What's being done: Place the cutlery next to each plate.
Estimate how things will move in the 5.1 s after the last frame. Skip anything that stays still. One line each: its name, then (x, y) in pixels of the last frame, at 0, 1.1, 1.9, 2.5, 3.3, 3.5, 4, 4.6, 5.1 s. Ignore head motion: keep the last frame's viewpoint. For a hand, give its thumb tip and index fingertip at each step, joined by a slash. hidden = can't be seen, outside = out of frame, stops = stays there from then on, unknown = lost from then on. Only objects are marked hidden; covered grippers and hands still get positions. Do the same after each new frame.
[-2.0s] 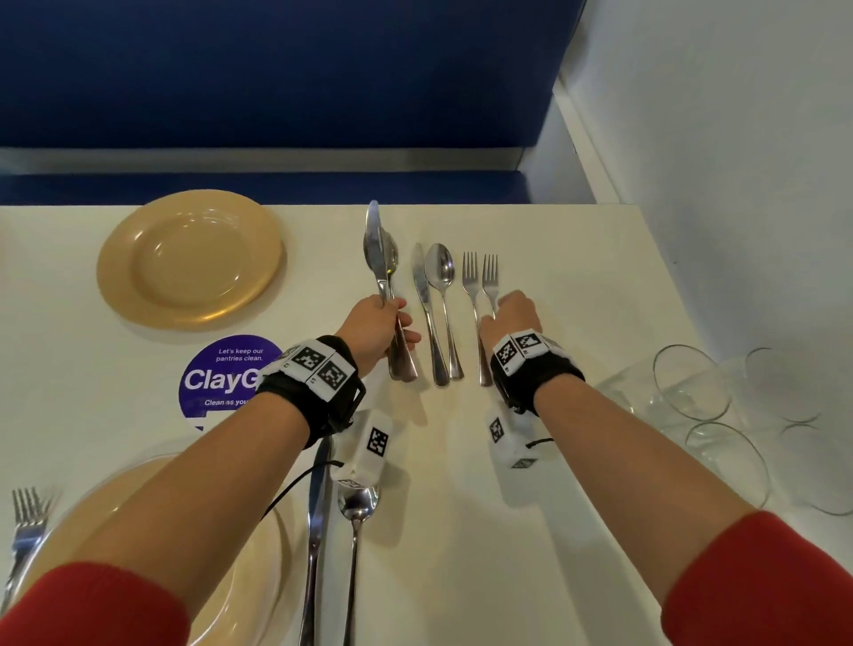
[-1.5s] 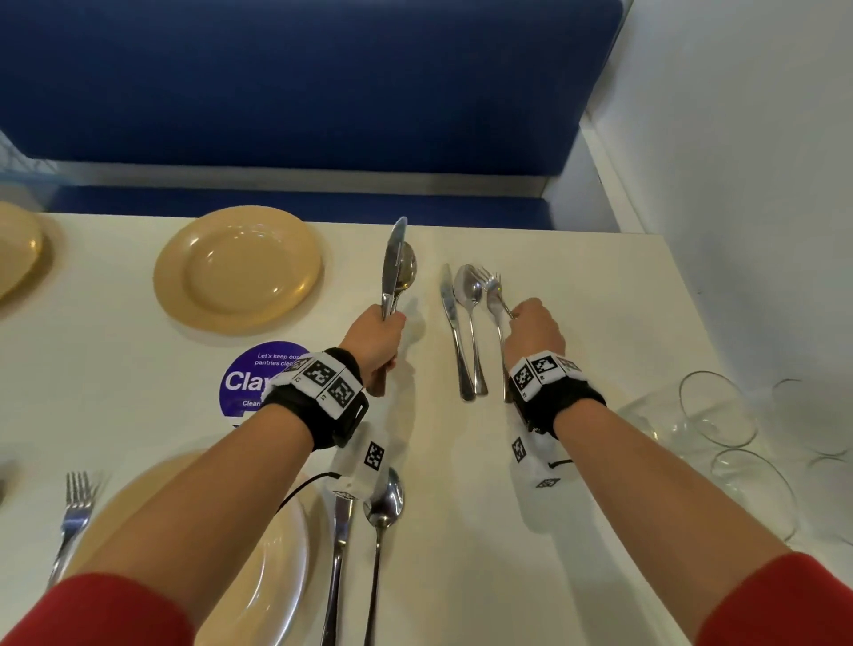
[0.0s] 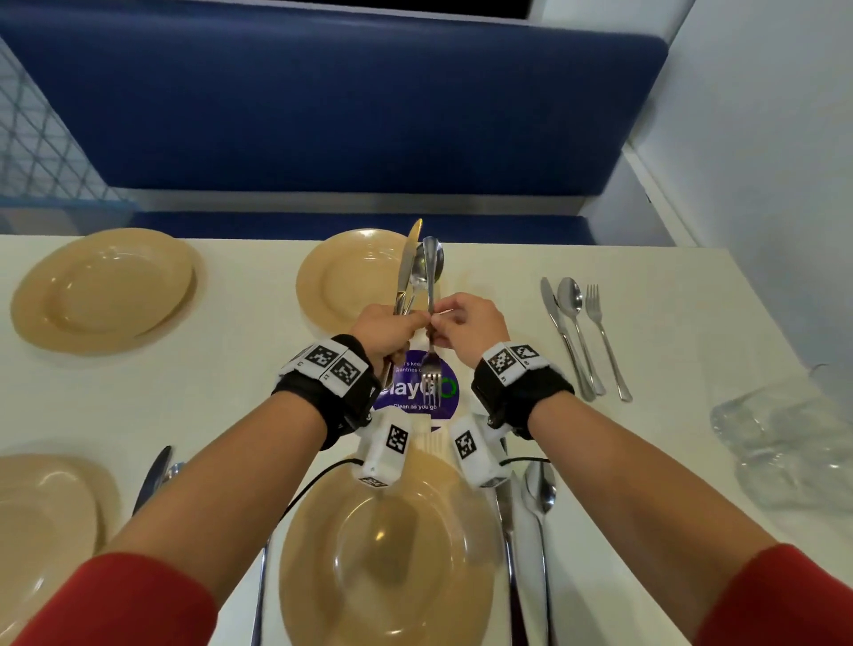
silver table knife: (401, 300) (364, 291) (362, 281) (315, 299) (187, 319) (204, 299) (265, 317) (261, 314) (226, 306)
silver spoon: (412, 301) (372, 297) (371, 289) (328, 308) (270, 302) (268, 297) (294, 298) (280, 274) (209, 251)
silver fork: (431, 324) (457, 303) (455, 294) stops
left hand: (430, 316)/(424, 325) (381, 295)/(387, 301) (376, 286)/(390, 291) (334, 318)/(351, 310) (164, 311)/(174, 288) (192, 273)/(175, 260) (269, 266)/(254, 268) (270, 248)/(263, 248) (196, 266)/(209, 273)
right hand: (433, 318)/(431, 312) (453, 297)/(460, 288) (436, 256)/(444, 266) (324, 299)/(320, 312) (284, 292)/(279, 299) (280, 287)/(272, 297) (293, 287)/(295, 291) (286, 266)/(284, 269) (226, 254)/(231, 269)

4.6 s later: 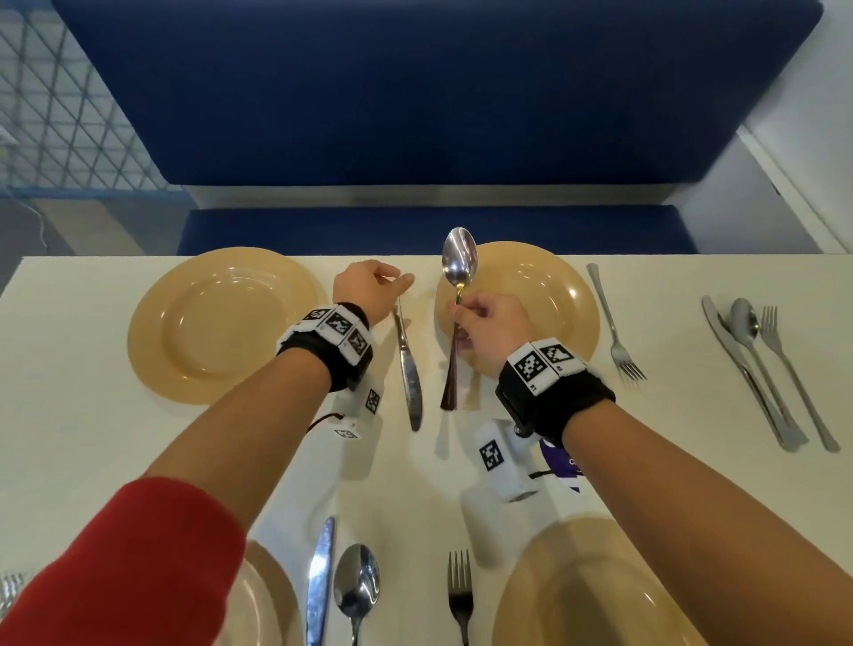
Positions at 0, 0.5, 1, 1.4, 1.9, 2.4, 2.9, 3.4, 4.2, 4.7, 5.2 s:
silver table knife: (407, 353) (402, 361) (402, 361) (402, 361) (400, 348) (405, 339) (408, 341) (409, 341) (407, 341) (419, 340) (417, 338)
silver spoon: (456, 317) (403, 298) (360, 318) (371, 352) (371, 359) (385, 338) (383, 336) (386, 335) (373, 279) stops
left hand: (411, 274)/(395, 271) (368, 313)/(374, 318) (347, 270)/(346, 283) (374, 302)/(366, 306) (380, 318)/(374, 307) (385, 300)/(381, 290) (389, 301)/(380, 300) (391, 297)/(384, 286) (411, 294)/(395, 281) (419, 312)/(409, 302) (420, 322)/(402, 302)
right hand: (450, 302)/(445, 305) (403, 298)/(406, 315) (350, 314)/(355, 322) (422, 313)/(411, 300) (407, 322)/(401, 317) (416, 317)/(408, 319) (416, 318)/(410, 318) (418, 320)/(410, 321) (423, 300)/(423, 293) (607, 306)/(603, 304) (623, 320)/(612, 319)

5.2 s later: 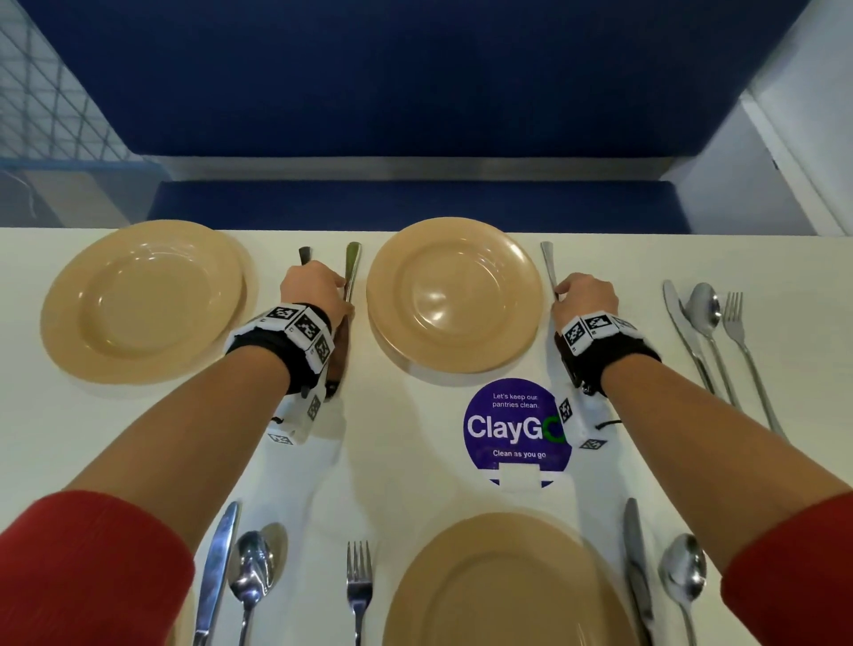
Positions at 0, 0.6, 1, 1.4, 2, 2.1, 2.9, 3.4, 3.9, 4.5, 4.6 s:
silver spoon: (305, 257) (305, 257) (305, 257) (305, 257) (307, 313) (310, 312) (312, 309) (330, 260) stops
left hand: (354, 302)/(338, 281) (357, 305)/(339, 282) (357, 304)/(340, 282) (357, 303)/(338, 289) (313, 294)/(301, 291) (311, 294)/(305, 290) (320, 290)/(308, 276) (324, 271)/(303, 255) (358, 284)/(336, 271) stops
right hand: (569, 305)/(560, 303) (565, 307)/(561, 299) (566, 310)/(562, 304) (559, 308)/(562, 305) (569, 295)/(581, 286) (572, 299)/(584, 289) (569, 303)/(582, 295) (580, 300)/(590, 289) (587, 306)/(594, 293) (562, 314)/(577, 303) (557, 312)/(572, 305)

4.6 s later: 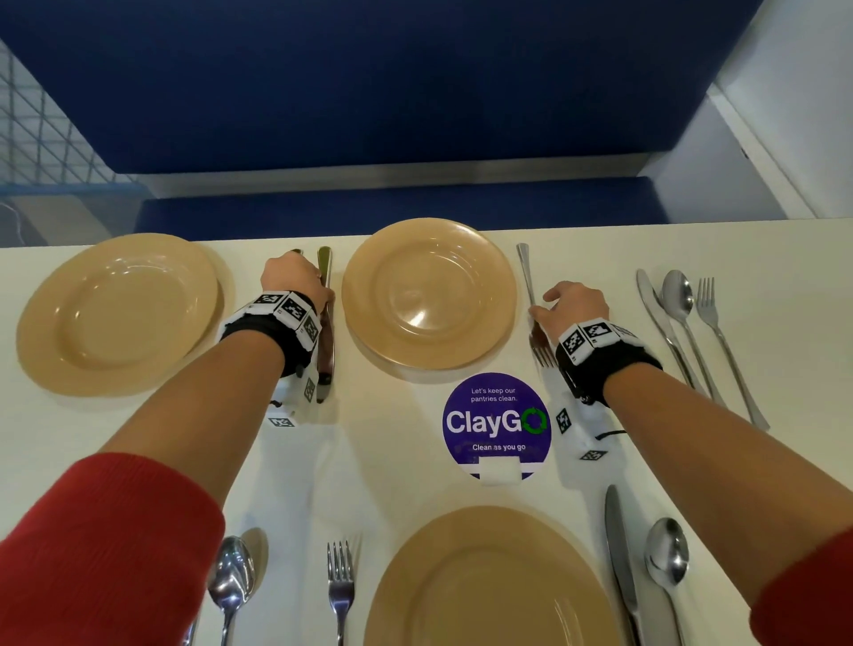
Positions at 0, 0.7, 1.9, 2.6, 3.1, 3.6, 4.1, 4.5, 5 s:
silver table knife: (670, 334) (670, 334) (670, 334) (670, 334) (670, 334) (699, 346) (711, 357) (672, 341) (701, 358)
silver spoon: (692, 336) (692, 336) (692, 336) (692, 336) (692, 336) (692, 336) (692, 336) (688, 340) (657, 330)
left hand: (333, 288)/(313, 279) (331, 289)/(314, 280) (328, 298)/(314, 292) (332, 294)/(316, 298) (452, 266)/(426, 227) (657, 352)/(622, 333) (681, 341)/(675, 372) (648, 328)/(646, 338) (664, 337)/(681, 337)
right hand: (532, 305)/(547, 298) (532, 307)/(539, 303) (546, 300)/(556, 302) (546, 302)/(558, 302) (579, 308)/(595, 280) (681, 376)/(689, 358) (663, 380)/(685, 395) (704, 364)/(711, 380) (664, 346)/(671, 351)

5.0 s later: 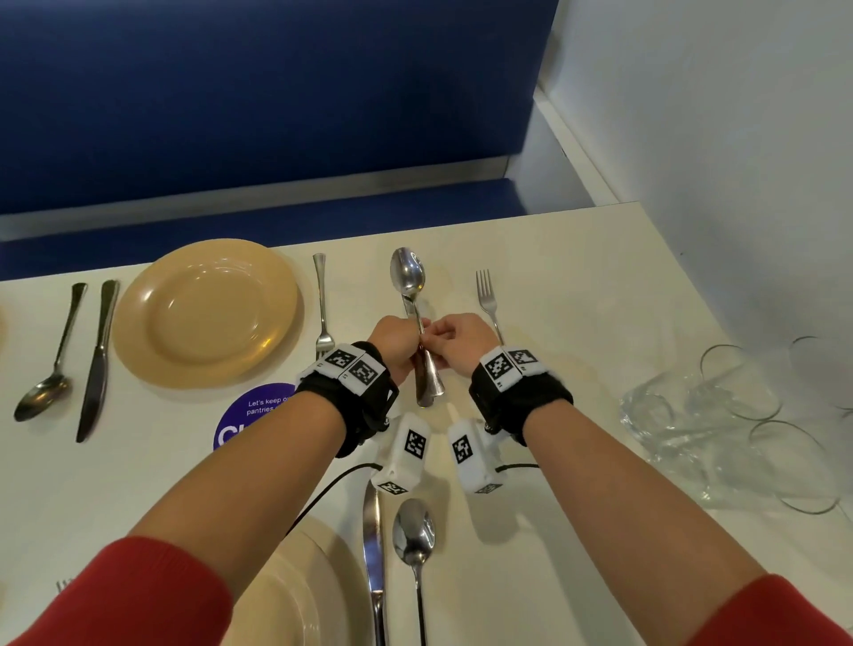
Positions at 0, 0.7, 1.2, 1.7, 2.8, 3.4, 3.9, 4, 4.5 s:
silver table knife: (418, 346) (324, 344) outside outside outside outside outside outside outside
silver spoon: (421, 324) (346, 336) (72, 357) outside outside outside outside outside outside
silver fork: (494, 321) (470, 319) (229, 366) outside outside outside outside outside outside
left hand: (421, 330)/(434, 329) (351, 326)/(357, 338) (85, 388)/(98, 381) outside outside outside outside outside outside
right hand: (419, 338)/(420, 342) (484, 341)/(492, 334) (111, 376)/(96, 372) outside outside (1, 350)/(19, 355) outside outside outside

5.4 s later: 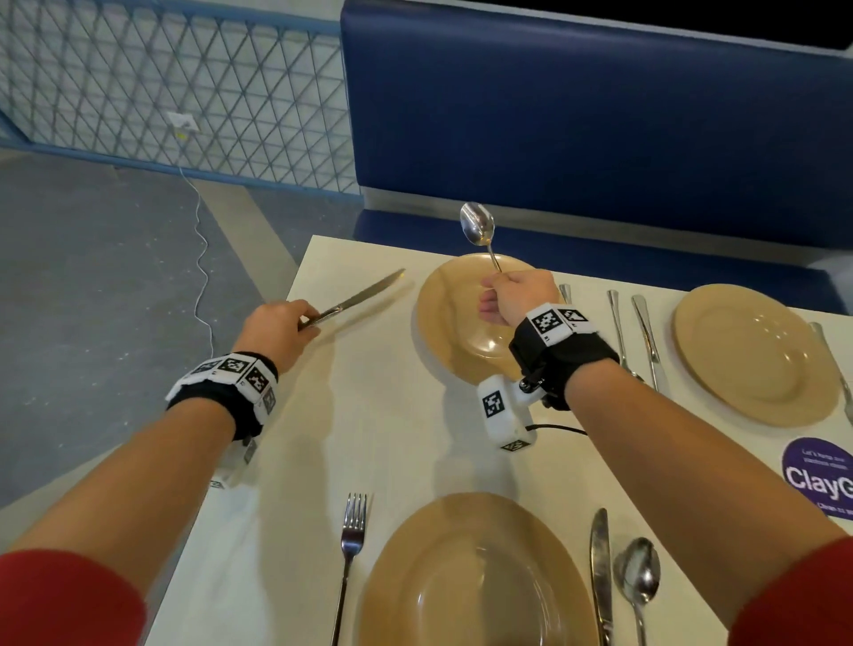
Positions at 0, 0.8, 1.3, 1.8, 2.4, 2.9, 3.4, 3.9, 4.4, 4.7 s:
silver table knife: (340, 306) (327, 298) (307, 267) (359, 269) (356, 328) (383, 314) (385, 312) (395, 312) stops
silver spoon: (496, 266) (461, 276) (442, 260) (414, 242) (399, 231) (454, 274) (458, 274) (465, 280) (433, 281) (355, 274)
left hand: (315, 325)/(312, 317) (299, 304)/(305, 291) (290, 296)/(272, 296) (358, 322)/(363, 333) (344, 290)/(356, 294) (393, 291)/(387, 291) (401, 285)/(386, 271) (410, 291)/(400, 270) (432, 275)/(441, 270) (362, 270)/(367, 256)
right hand: (488, 277)/(478, 285) (456, 284)/(448, 292) (434, 268)/(421, 286) (354, 302)/(384, 272) (405, 307)/(413, 282) (456, 276)/(447, 295) (462, 279)/(454, 304) (471, 286)/(468, 309) (425, 275)/(437, 284) (438, 261)/(455, 236)

